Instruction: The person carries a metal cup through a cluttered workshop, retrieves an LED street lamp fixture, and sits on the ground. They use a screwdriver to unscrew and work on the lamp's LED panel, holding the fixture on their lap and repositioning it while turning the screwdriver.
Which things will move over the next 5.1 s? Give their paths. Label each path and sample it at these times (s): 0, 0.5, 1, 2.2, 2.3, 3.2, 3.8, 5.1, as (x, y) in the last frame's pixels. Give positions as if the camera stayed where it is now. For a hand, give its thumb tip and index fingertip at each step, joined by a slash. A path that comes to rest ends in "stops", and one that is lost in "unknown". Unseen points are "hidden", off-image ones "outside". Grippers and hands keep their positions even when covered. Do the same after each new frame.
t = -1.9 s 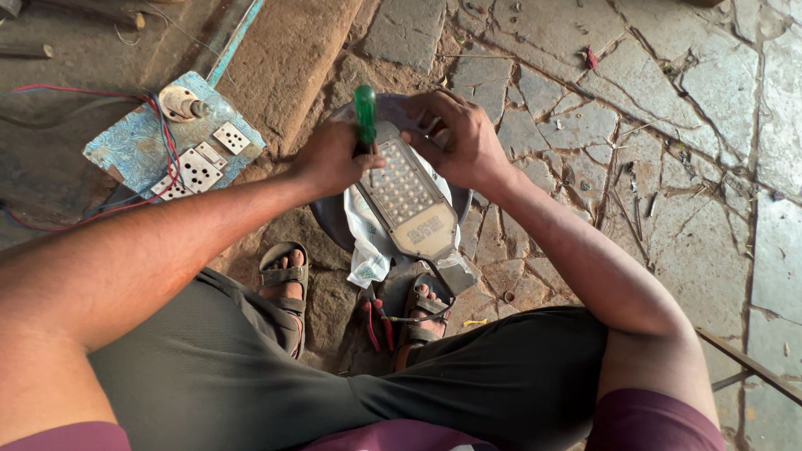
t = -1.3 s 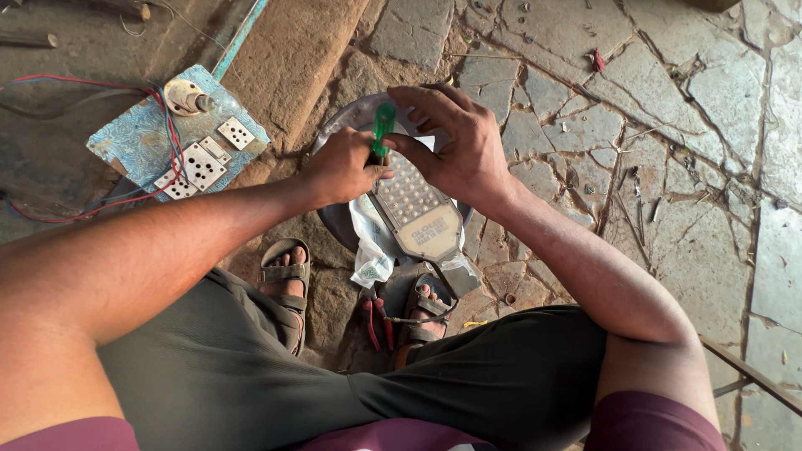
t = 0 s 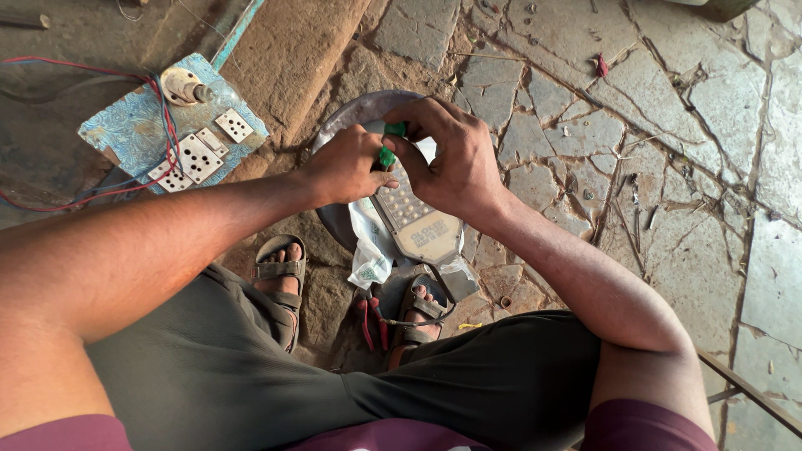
green-handled screwdriver: (388, 152) (389, 158) (395, 168) (393, 172) (391, 170) (387, 161) (367, 150) (391, 171)
left hand: (398, 187)/(392, 165) (393, 186)/(395, 175) (342, 174)/(345, 170) (355, 147)/(344, 159) (356, 149)/(343, 161) (358, 177)/(357, 163) (392, 190)/(375, 165) (396, 192)/(394, 176)
right hand: (390, 140)/(396, 118) (379, 143)/(392, 127) (406, 137)/(404, 139) (397, 134)/(421, 177) (396, 135)/(413, 164) (384, 162)/(368, 142) (364, 161)/(390, 124) (401, 165)/(393, 147)

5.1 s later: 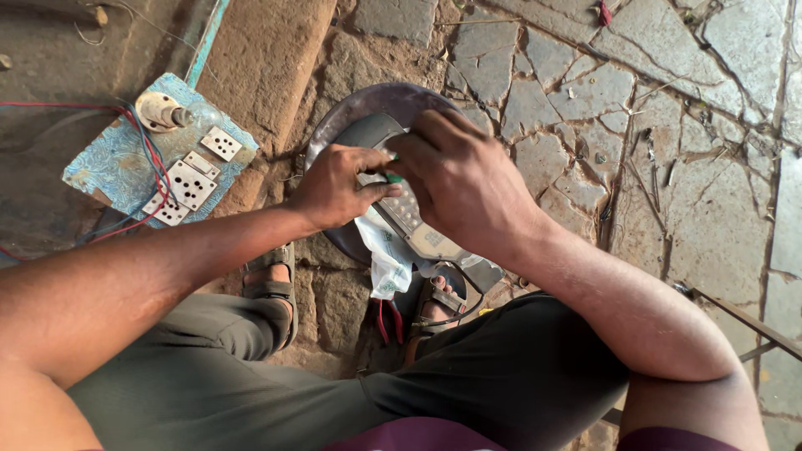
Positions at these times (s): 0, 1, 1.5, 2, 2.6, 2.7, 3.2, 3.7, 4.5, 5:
green-handled screwdriver: (392, 175) (399, 171) (364, 162) (368, 159) (368, 152) (368, 143) (367, 129) (400, 172) (430, 206) (429, 229)
grey LED street lamp fixture: (411, 208) (411, 208) (411, 208) (411, 208) (411, 208) (411, 208) (411, 208) (411, 208) (411, 208) (405, 192)
left hand: (400, 194)/(396, 176) (393, 196)/(385, 185) (394, 193)/(379, 174) (387, 188)/(381, 175) (389, 180)/(382, 169) (391, 174)/(384, 162) (390, 159)/(385, 155) (411, 202)/(409, 193) (389, 213)/(386, 196) (350, 164)/(349, 187)
right hand: (403, 174)/(391, 156) (394, 185)/(394, 133) (448, 133)/(420, 110) (382, 208)/(387, 196) (375, 205)/(384, 194) (378, 205)/(384, 190) (446, 158)/(450, 155) (451, 131)/(449, 112) (416, 205)/(432, 183) (441, 233)/(428, 217)

